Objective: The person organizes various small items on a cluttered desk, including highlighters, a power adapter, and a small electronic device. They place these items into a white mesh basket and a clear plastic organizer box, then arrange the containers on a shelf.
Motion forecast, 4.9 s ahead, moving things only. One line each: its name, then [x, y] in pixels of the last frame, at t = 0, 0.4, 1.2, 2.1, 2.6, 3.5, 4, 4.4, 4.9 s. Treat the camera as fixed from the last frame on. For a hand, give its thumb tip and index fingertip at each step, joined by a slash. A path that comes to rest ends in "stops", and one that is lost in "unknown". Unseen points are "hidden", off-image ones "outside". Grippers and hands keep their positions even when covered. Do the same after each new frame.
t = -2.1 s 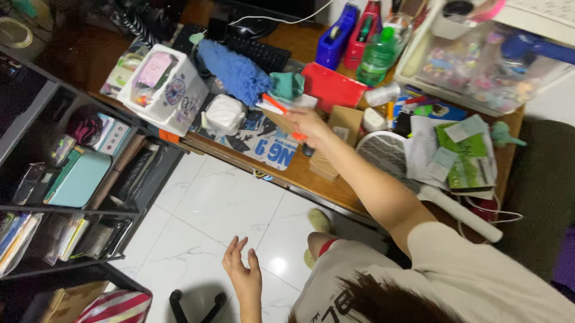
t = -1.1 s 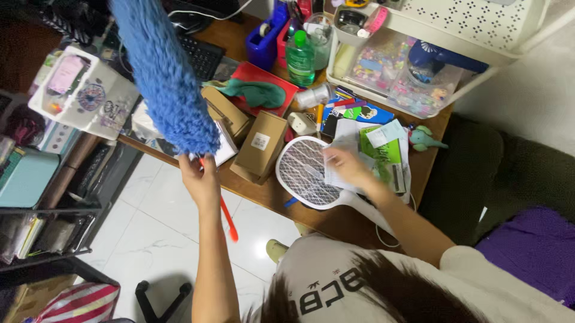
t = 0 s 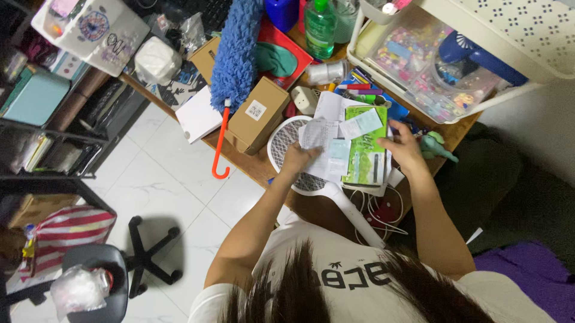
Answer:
stack of white papers: [331, 144] [329, 142] [330, 126] [273, 124] [272, 140] [296, 148] [300, 143] [311, 138] [368, 161]
green booklet: [366, 146] [361, 147] [346, 154] [272, 144] [313, 138] [330, 131] [311, 157] [332, 158] [390, 173]
pale blue paper slip: [360, 124] [348, 122] hidden hidden hidden hidden [315, 114] stops
left hand: [321, 149]/[317, 145] [316, 150]/[313, 144] [314, 131]/[316, 120] [259, 127]/[258, 120] [260, 137]/[257, 131] [296, 153]/[282, 136] [297, 153]/[287, 143] [327, 168]/[328, 159] [300, 179]/[299, 159]
right hand: [379, 141]/[392, 119] [363, 131]/[345, 107] [345, 145]/[345, 133] [305, 120]/[290, 110] [351, 128]/[348, 112] [353, 145]/[350, 140] [327, 173]/[325, 161] [353, 164]/[351, 146] [408, 170]/[410, 157]

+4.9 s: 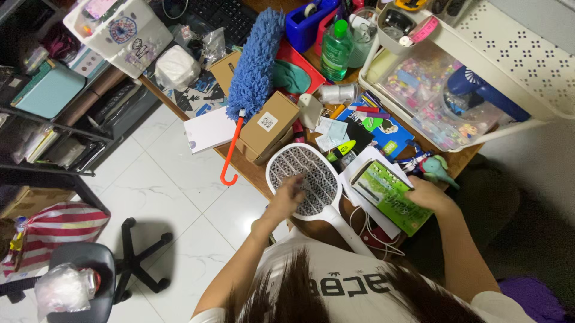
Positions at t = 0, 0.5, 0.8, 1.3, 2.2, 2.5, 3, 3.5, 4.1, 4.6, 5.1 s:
stack of white papers: [370, 184] [319, 189] stops
green booklet: [391, 197] [357, 202] stops
small white plastic holder cup: [310, 110] [307, 110] [327, 104] [309, 142] [285, 149] [287, 150] [271, 149] [270, 156] [271, 160] [269, 164] [261, 165]
purple and red markers: [370, 112] [370, 112] [370, 112] [370, 112] [370, 112] [370, 112] [370, 112] [368, 116] [361, 114] [283, 157] [271, 177]
left hand: [302, 196]/[302, 176] [297, 191]/[298, 176] [297, 183]/[295, 168] [318, 147]/[300, 147] [300, 167]/[279, 141] [306, 167]/[288, 138] [282, 168]/[278, 162] [285, 175]/[278, 167] [284, 176]/[278, 170] [281, 178]/[275, 170] [276, 184]/[272, 169]
right hand: [406, 196]/[409, 184] [304, 129]/[307, 89] [334, 116]/[345, 93] [321, 170]/[333, 146] [318, 111]/[319, 104] [310, 154]/[306, 148] [327, 139]/[317, 137] [378, 125]/[378, 115] [360, 123]/[360, 111] [297, 165]/[289, 147] [286, 184]/[275, 171]

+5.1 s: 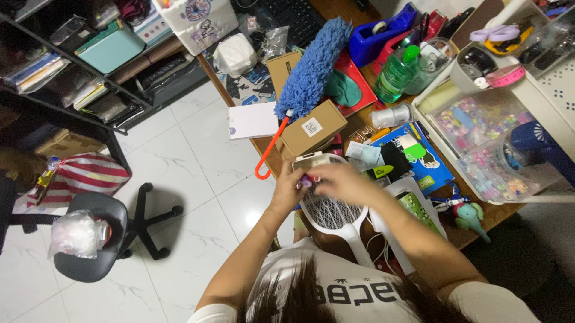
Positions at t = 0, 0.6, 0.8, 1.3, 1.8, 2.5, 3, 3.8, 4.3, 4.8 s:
small white plastic holder cup: [311, 167] [314, 163] [316, 162] [317, 163] [304, 167] [314, 156] [316, 154] [323, 157] [325, 158] [328, 160]
purple and red markers: [308, 179] [307, 177] [308, 176] [310, 181] [298, 185] [311, 172] [312, 172] [316, 174] stops
orange marker: [380, 135] [380, 135] [373, 137] [316, 173] [305, 178] [319, 165] [319, 167] [325, 171] [327, 171] [329, 174]
pink highlighter: [338, 143] [338, 143] [338, 143] [338, 142] [338, 141] [343, 157] [337, 164] [337, 165] [347, 165] [346, 172]
left hand: [309, 187]/[310, 172] [312, 180]/[309, 166] [314, 178]/[310, 165] [317, 182]/[316, 161] [303, 186]/[304, 169] [315, 177]/[316, 158] [317, 174]/[317, 158] [326, 181]/[324, 165] [327, 184]/[328, 164] [332, 187]/[332, 165]
right hand: [321, 190]/[313, 175] [367, 137]/[384, 131] [372, 127]/[384, 124] [319, 183]/[316, 178] [339, 146]/[350, 134] [365, 158]/[355, 149] [346, 171]/[342, 156] [347, 167]/[338, 156] [355, 165]/[346, 157] [357, 175]/[344, 165]

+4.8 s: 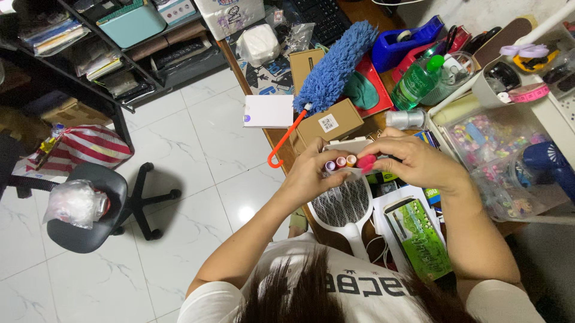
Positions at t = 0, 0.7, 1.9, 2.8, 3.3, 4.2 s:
small white plastic holder cup: [347, 151] [349, 150] [338, 143] [323, 131] [325, 142] [337, 146]
purple and red markers: [336, 164] [336, 177] [328, 164] [312, 157] [316, 162] [330, 172]
orange marker: [351, 161] [352, 176] [340, 158] [324, 152] [327, 156] [343, 169]
pink highlighter: [367, 162] [366, 172] [355, 152] [336, 146] [339, 151] [357, 171]
yellow highlighter: [384, 177] hidden hidden [385, 178] [398, 165] [370, 165]
left hand: [347, 177]/[350, 156] [337, 173]/[348, 162] [330, 163]/[336, 148] [321, 158]/[322, 142] [322, 161]/[325, 147] [331, 169]/[334, 153]
right hand: [373, 169]/[362, 158] [385, 183]/[384, 170] [362, 165]/[364, 150] [395, 184]/[396, 168] [418, 173]/[421, 162] [396, 179]/[401, 174]

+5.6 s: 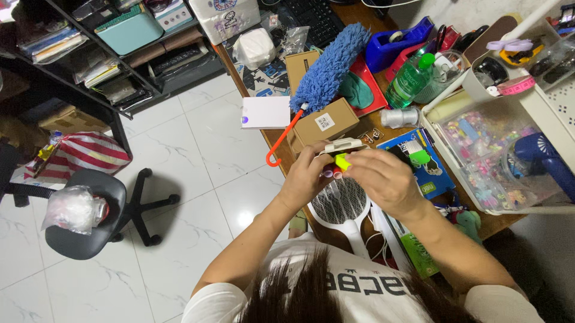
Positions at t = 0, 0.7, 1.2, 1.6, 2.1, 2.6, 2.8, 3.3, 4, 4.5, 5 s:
small white plastic holder cup: [343, 151] [309, 149] [319, 150] [317, 149] [332, 148] [330, 150] [345, 156] [520, 127] [538, 117] [528, 119] [528, 119]
purple and red markers: [332, 173] [302, 168] [310, 169] [310, 169] [322, 168] [318, 170] [331, 171] [495, 116] [529, 96] [519, 104] [519, 104]
orange marker: hidden [315, 163] [324, 164] [324, 165] [338, 165] [342, 171] [343, 173] [507, 127] [540, 109] [526, 117] [526, 117]
pink highlighter: hidden [325, 157] [334, 159] [334, 159] [348, 160] [342, 164] [354, 172] [524, 140] [542, 124] [527, 130] [527, 130]
yellow highlighter: [343, 162] [307, 157] [315, 158] [315, 158] [328, 158] [327, 160] [338, 163] [516, 113] [547, 90] [534, 97] [534, 97]
small purple-handled scissors: hidden [426, 133] [426, 133] [412, 135] [415, 123] [354, 154] [366, 163] [550, 142] [568, 123] [545, 128] [545, 128]
left hand: [334, 174]/[330, 156] [313, 166]/[305, 149] [320, 166]/[315, 148] [319, 166]/[313, 148] [331, 169]/[325, 149] [331, 169]/[326, 150] [340, 175]/[340, 153] [510, 132]/[512, 80] [514, 129]/[544, 91] [403, 143]/[420, 120] [351, 172]/[358, 159]
right hand: [354, 175]/[350, 169] [393, 147]/[393, 142] [425, 138]/[425, 134] [411, 142]/[416, 133] [407, 132]/[417, 124] [360, 162]/[353, 145] [375, 175]/[376, 133] [516, 144]/outside [533, 130]/outside [545, 155]/[569, 140] [411, 115]/[409, 104]

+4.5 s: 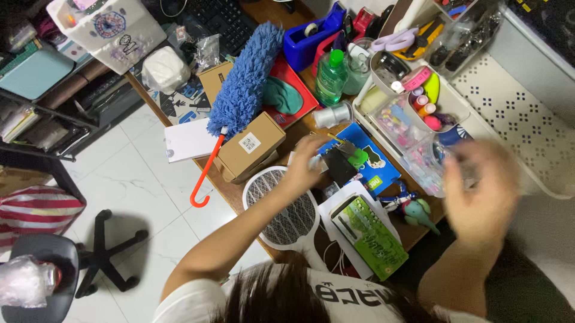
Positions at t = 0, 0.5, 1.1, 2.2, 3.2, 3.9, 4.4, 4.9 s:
white thread spool in plastic wrap: [332, 116] [331, 115] [302, 198] [292, 199] stops
small metal clips: [308, 142] [308, 142] [308, 142] [308, 142] [285, 176] [281, 176] stops
left hand: [322, 161]/[330, 136] [281, 199]/[285, 183] [305, 193]/[308, 174] [283, 158]/[295, 159] [277, 159]/[290, 157] [271, 160]/[286, 157] stops
right hand: [441, 163]/[459, 145] [341, 115]/[336, 104] [323, 169]/[315, 164] [305, 139]/[305, 132] [311, 134]/[311, 126] [301, 146]/[306, 136] [300, 140]/[302, 138] [304, 147]/[306, 140]

